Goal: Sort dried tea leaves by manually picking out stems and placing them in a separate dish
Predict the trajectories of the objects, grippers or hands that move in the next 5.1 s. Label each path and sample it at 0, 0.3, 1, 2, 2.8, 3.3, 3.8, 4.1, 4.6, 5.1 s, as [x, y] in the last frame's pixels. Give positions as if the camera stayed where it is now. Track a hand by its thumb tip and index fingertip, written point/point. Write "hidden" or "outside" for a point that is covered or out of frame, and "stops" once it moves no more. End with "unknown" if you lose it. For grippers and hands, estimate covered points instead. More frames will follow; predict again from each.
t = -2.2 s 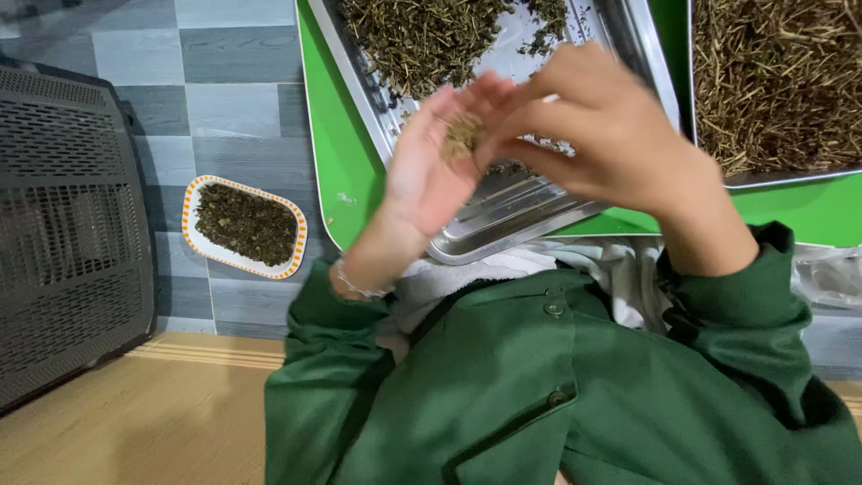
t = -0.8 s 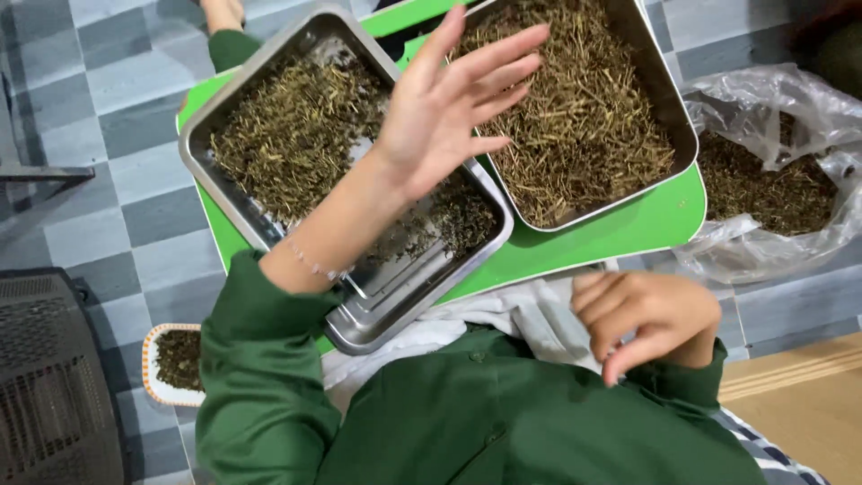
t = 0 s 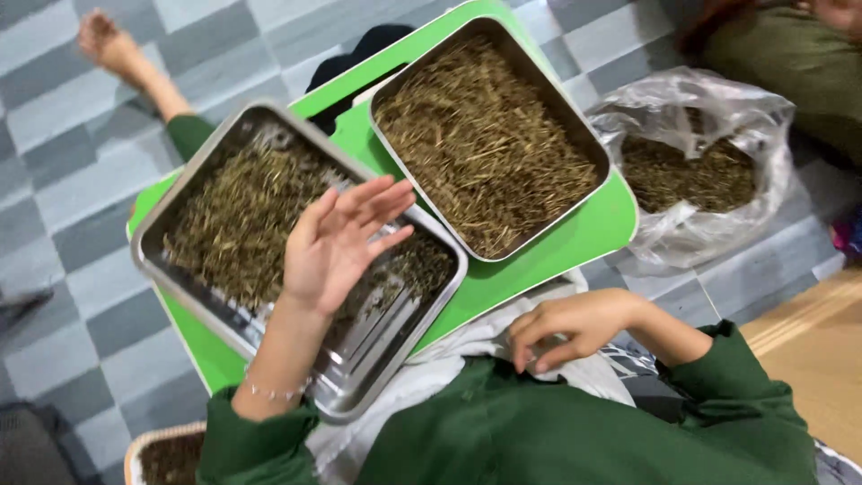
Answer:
left hand: [330, 188]/[391, 174] [326, 192]/[386, 177] [249, 326]/[308, 290] [253, 325]/[253, 307] [240, 331]/[248, 312] [243, 328]/[250, 309] [243, 330]/[252, 310] [238, 330]/[249, 311] [240, 331]/[248, 312] [216, 323]/[212, 310]
right hand: [533, 375]/[521, 374] [512, 374]/[498, 360] [503, 385]/[479, 387] [333, 407]/[313, 330] [313, 372]/[327, 295] [333, 342]/[350, 276] [334, 407]/[327, 321] [373, 384]/[371, 295] [374, 385]/[371, 308] [385, 301]/[355, 301]

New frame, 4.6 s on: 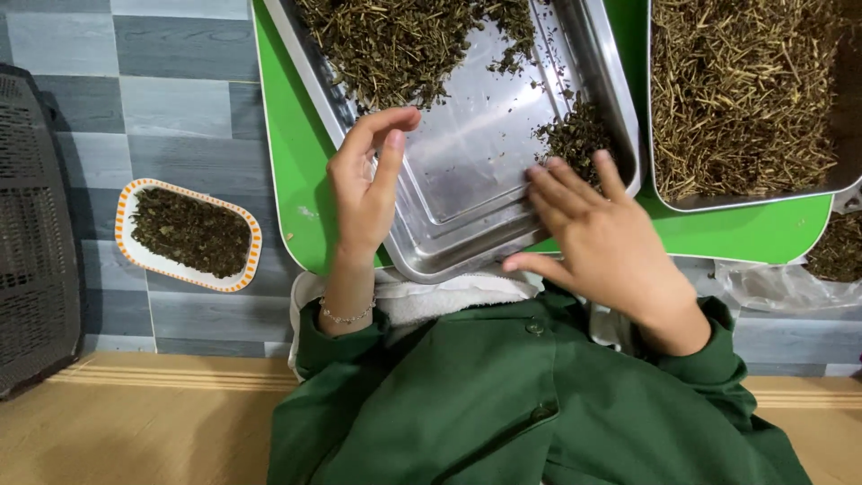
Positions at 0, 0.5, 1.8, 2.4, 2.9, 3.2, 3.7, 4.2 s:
small clump of tea leaves and stems: hidden hidden [408, 13] outside [462, 142] [457, 155] [479, 143] [479, 143]
left hand: [398, 133]/[411, 114] [383, 105]/[391, 84] [292, 114]/[323, 100] [322, 144]/[354, 136] [394, 148]/[391, 131] [412, 155]/[409, 117] [444, 153]/[437, 141] [439, 158]/[433, 159]
right hand: [504, 275]/[522, 190] [564, 191]/[531, 173] [397, 5]/outside outside [458, 158]/[449, 134] [463, 149]/[458, 131] [489, 131]/[463, 119] [500, 118]/[497, 109]

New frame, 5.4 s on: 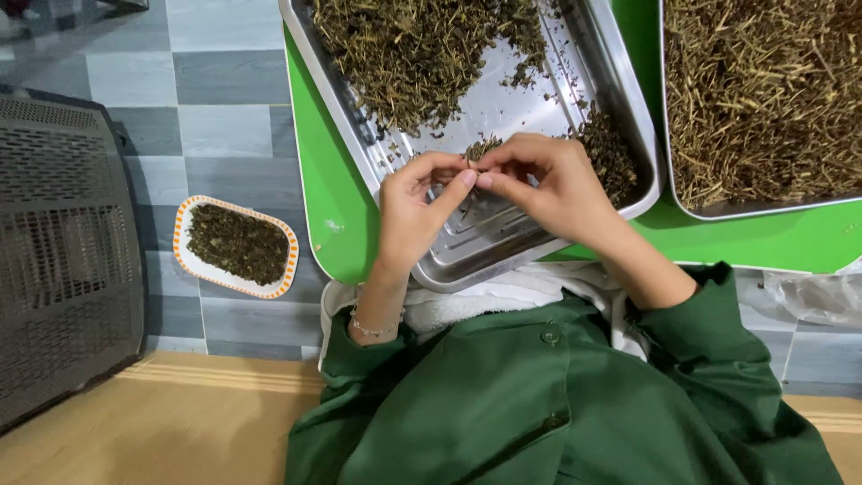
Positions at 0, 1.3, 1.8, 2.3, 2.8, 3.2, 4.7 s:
small bunch of tea stems: hidden hidden hidden hidden hidden [455, 178] [414, 200]
left hand: [475, 175]/[472, 162] [461, 178]/[464, 168] [452, 187]/[466, 166] [445, 182]/[458, 167] [425, 173]/[452, 155] [425, 166]/[469, 142] [375, 162]/[404, 157]
right hand: [479, 178]/[474, 167] [605, 161]/[606, 153] [607, 174]/[616, 158] [572, 165]/[580, 155] [562, 159]/[580, 158] [570, 166]/[569, 154] [474, 192]/[474, 189]

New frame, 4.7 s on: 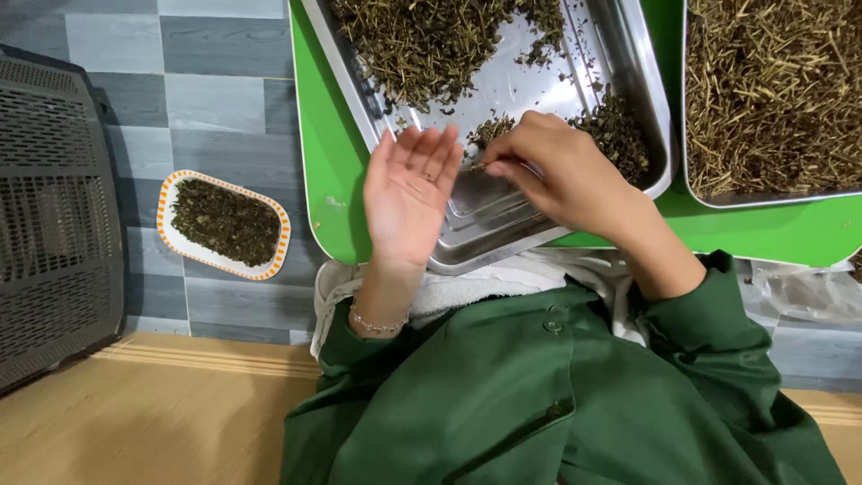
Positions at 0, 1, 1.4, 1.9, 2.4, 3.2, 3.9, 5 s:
small bunch of tea stems: [424, 176] [443, 187] [440, 189] [449, 183] [464, 187] [435, 181] stops
left hand: [385, 135]/[415, 131] [430, 134]/[463, 138] [427, 136]/[451, 135] [436, 136]/[464, 127] [450, 138]/[492, 121] [408, 132]/[437, 117] [393, 135]/[415, 120] [413, 133]/[430, 125]
right hand: [489, 169]/[489, 166] [564, 118]/[575, 102] [551, 166]/[552, 160] [549, 150]/[557, 133] [589, 114]/[588, 127] [565, 151]/[571, 125] [519, 185]/[530, 173] [585, 153]/[581, 147]

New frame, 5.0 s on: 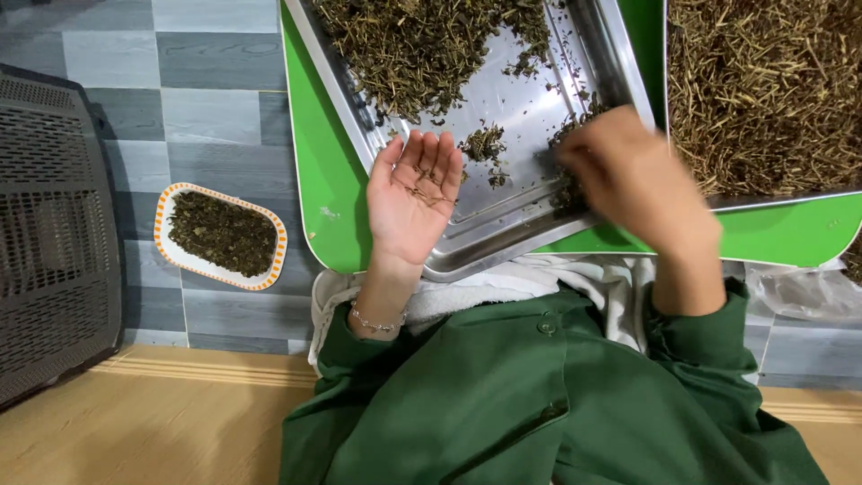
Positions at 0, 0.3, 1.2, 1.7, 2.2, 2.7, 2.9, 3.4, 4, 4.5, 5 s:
small bunch of tea stems: [424, 189] [418, 188] [379, 187] [375, 188] [400, 192] [403, 188] [408, 187] [412, 186] [415, 186] [424, 188] [459, 204]
left hand: [401, 143]/[418, 135] [389, 144]/[410, 133] [343, 147]/[351, 124] [336, 153]/[342, 129] [358, 157]/[366, 120] [367, 153]/[376, 124] [374, 150]/[388, 122] [379, 146]/[396, 121] [382, 145]/[403, 125] [394, 144]/[422, 126] [443, 159]/[482, 137]
right hand: [569, 159]/[565, 153] [496, 199]/[493, 204] [451, 173]/[453, 153] [456, 176]/[450, 166] [428, 174]/[416, 154] [510, 176]/[515, 139] [502, 150]/[504, 135] [499, 153]/[504, 142] [500, 148]/[504, 143] [509, 126]/[505, 124] [487, 173]/[477, 165]

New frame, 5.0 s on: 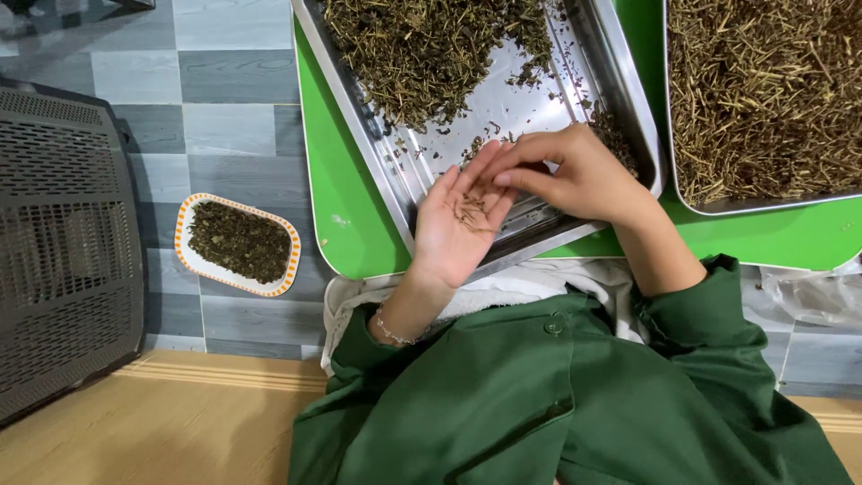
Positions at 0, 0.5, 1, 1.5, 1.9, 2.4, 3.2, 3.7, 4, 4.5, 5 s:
small bunch of tea stems: [469, 212] [471, 210] [472, 209] [472, 206] [442, 206] [440, 200] [451, 201] stops
left hand: [453, 168]/[490, 146] [454, 170]/[489, 152] [454, 169]/[490, 151] [455, 169]/[486, 154] [425, 168]/[431, 172] [424, 165]/[445, 146] [437, 166]/[459, 154] [440, 164]/[478, 146] [447, 165]/[480, 147] stops
right hand: [495, 182]/[485, 174] [506, 177]/[498, 164] [505, 178]/[496, 168] [524, 143]/[515, 131] [516, 159]/[515, 150] [514, 161]/[517, 150] [536, 147]/[545, 144] [507, 181]/[502, 172] [536, 144]/[542, 124] [550, 151]/[553, 141] [539, 165]/[545, 161]

